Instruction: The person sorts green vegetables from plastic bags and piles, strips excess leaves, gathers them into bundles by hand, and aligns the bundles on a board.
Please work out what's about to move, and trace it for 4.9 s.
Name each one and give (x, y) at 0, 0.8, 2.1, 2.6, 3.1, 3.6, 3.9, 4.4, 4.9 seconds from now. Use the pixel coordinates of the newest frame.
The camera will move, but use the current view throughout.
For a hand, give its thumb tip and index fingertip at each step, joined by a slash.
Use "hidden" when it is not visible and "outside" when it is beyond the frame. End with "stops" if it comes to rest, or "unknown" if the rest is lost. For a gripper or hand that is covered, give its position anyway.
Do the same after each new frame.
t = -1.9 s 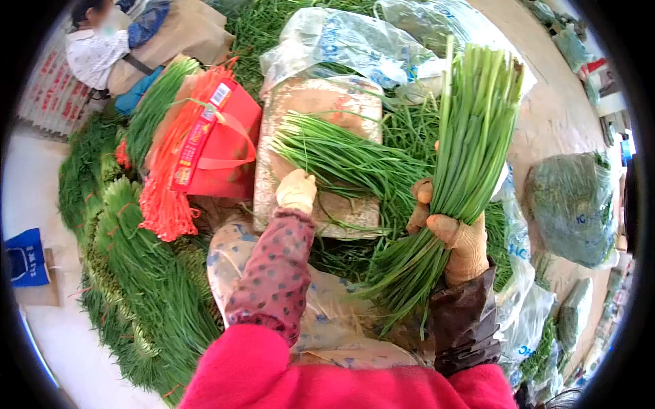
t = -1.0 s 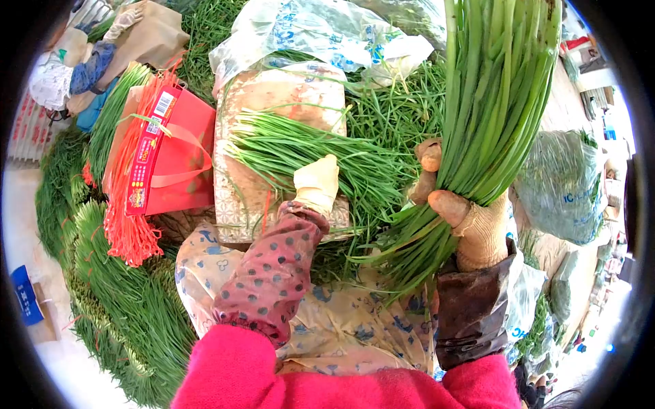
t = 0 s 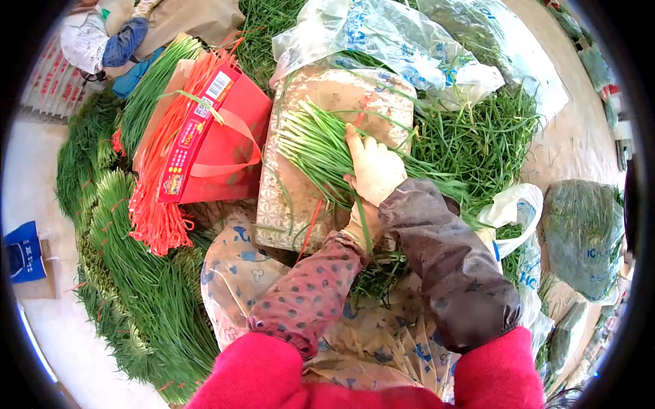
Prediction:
bunch of green chives: (353, 155) (388, 167) stops
bunch of green chives: hidden hidden hidden hidden (527, 251) (517, 249) (508, 246) (528, 245) (487, 260)
clear plastic bag with blue print, holding chives: (517, 256) (517, 256) (517, 256) (521, 273) (511, 274) stops
left hand: (391, 200)/(389, 184) (339, 176)/(343, 123) (321, 202)/(352, 118) (504, 277)/(507, 269) (495, 253)/(507, 238) (505, 260)/(506, 243) (509, 231)/(511, 233) (486, 231)/(488, 214) (481, 245)/(478, 243)
right hand: (350, 176)/(353, 126) (349, 167)/(350, 140) (463, 208)/(462, 200) (469, 235)/(467, 220) (521, 260)/(528, 238) (512, 258)/(524, 234) (502, 264)/(521, 237) (521, 240)/(533, 234) (497, 264)/(505, 250)

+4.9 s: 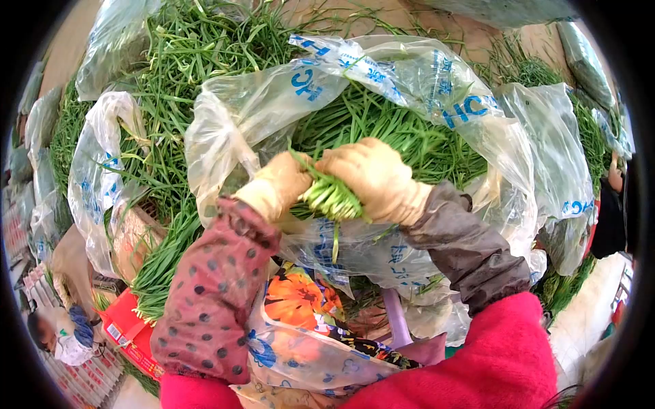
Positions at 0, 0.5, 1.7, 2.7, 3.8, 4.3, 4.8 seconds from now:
bunch of green chives: (336, 192) (343, 180) hidden outside (167, 408) outside outside
left hand: (315, 179)/(316, 176) (316, 194)/(331, 170) outside outside/(173, 404) (189, 375)/(170, 366) outside outside
right hand: (344, 190)/(325, 169) (346, 179)/(324, 152) unknown

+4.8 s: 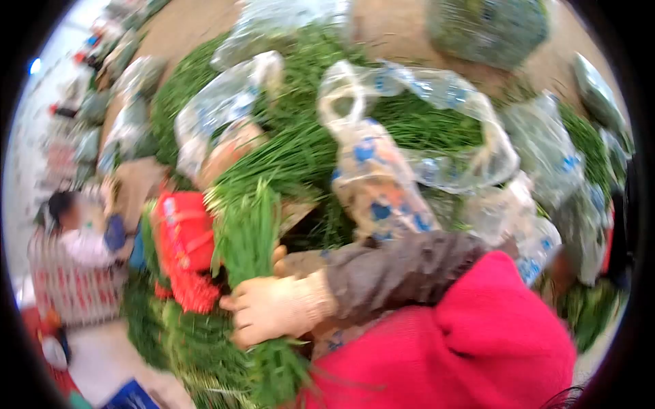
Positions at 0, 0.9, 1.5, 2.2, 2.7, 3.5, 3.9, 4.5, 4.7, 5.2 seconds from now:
bunch of green chives: (253, 266) (285, 280) (274, 314) (283, 287) (287, 286) (263, 305) (268, 301) (260, 296) (269, 296) (265, 291)
left hand: (238, 288)/(265, 256) (299, 333)/(308, 314) (285, 341)/(281, 309) (273, 335)/(246, 295) (286, 337)/(250, 303) (257, 355)/(231, 326) (262, 349)/(235, 322) (255, 339)/(224, 315) stops
right hand: (276, 334)/(250, 336) (283, 191)/(287, 182) (240, 298)/(224, 294) (323, 250)/(290, 233) (323, 236)/(320, 229) (307, 246)/(274, 227) (295, 221)/(295, 218) (285, 285)/(292, 278) (299, 308)/(299, 305) (301, 287)/(306, 282)

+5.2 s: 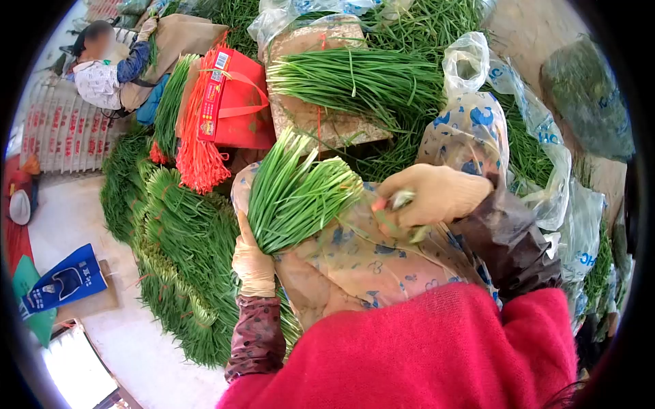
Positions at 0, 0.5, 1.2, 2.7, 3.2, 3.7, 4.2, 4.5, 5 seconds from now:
bunch of green chives: (295, 199) (290, 198) (299, 188) (311, 192) (308, 186) (311, 185) (315, 190) (310, 188) (307, 190)
left hand: (260, 247)/(235, 211) (267, 242)/(233, 209) (282, 228)/(258, 192) (293, 251)/(305, 236) (288, 251)/(303, 236) (290, 251)/(304, 237) (290, 257)/(306, 242) (282, 259)/(301, 248) (280, 262)/(294, 256)
right hand: (386, 221)/(386, 216) (325, 214)/(336, 228) (349, 189)/(344, 132) (329, 148)/(314, 116) (402, 45)/(386, 47) (361, 116)/(356, 111) (321, 92)/(314, 103) (409, 47)/(393, 42) (356, 121)/(360, 119)

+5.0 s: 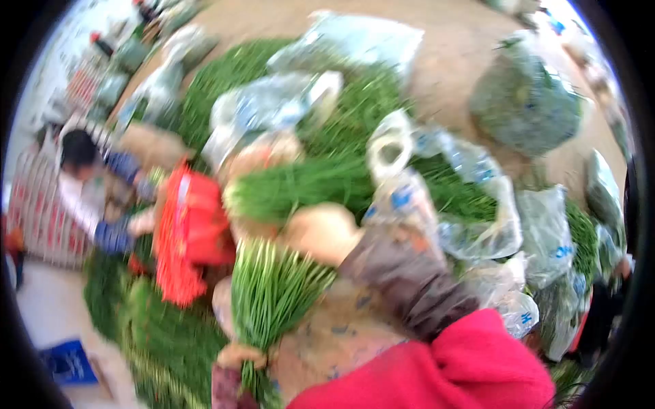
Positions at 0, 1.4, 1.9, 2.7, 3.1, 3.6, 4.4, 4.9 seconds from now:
bunch of green chives: (271, 297) (248, 292) (246, 292) (308, 308) (334, 319) (319, 322) (309, 315) (312, 310)
left hand: (259, 358)/(271, 351) (253, 349)/(274, 327) (254, 349)/(273, 325) (262, 387)/(239, 326) (316, 357)/(323, 316) (322, 362)/(311, 327) (323, 346)/(300, 321) (324, 344)/(287, 322)
right hand: (296, 237)/(300, 233) (297, 258)/(300, 243) (329, 196)/(321, 205) (304, 227)/(274, 253) (318, 239)/(291, 266) (407, 232)/(389, 219) (302, 289)/(298, 273) (291, 257)/(295, 241)

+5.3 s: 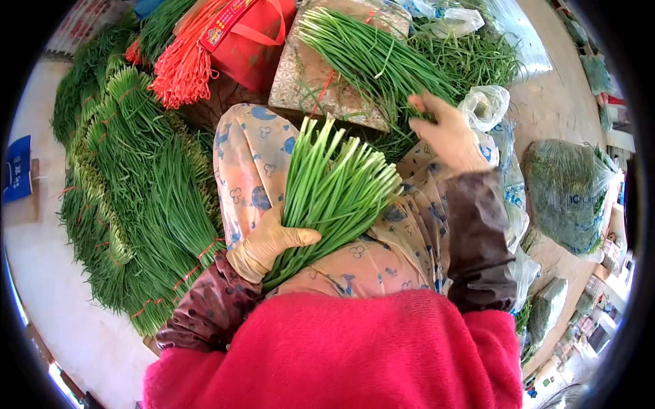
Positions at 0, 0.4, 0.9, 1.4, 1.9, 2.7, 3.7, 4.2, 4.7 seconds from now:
bunch of green chives: (330, 194) (328, 194) (325, 201) (329, 197) (322, 197) (318, 200) (340, 199) (341, 197) (374, 148)
left hand: (322, 238)/(316, 196) (331, 239)/(327, 199) (311, 253)/(305, 207) (321, 245)/(315, 200) (306, 248)/(303, 207) (298, 246)/(296, 209) (307, 234)/(329, 205) (334, 241)/(315, 148) (336, 198)/(380, 173)
right hand: (414, 118)/(418, 103) (350, 214)/(358, 202) (428, 176)/(445, 135) (420, 155)/(404, 127) (404, 112)/(405, 108) (558, 99)/(552, 98) (408, 212)/(361, 106) (388, 214)/(359, 116) (439, 88)/(443, 45)

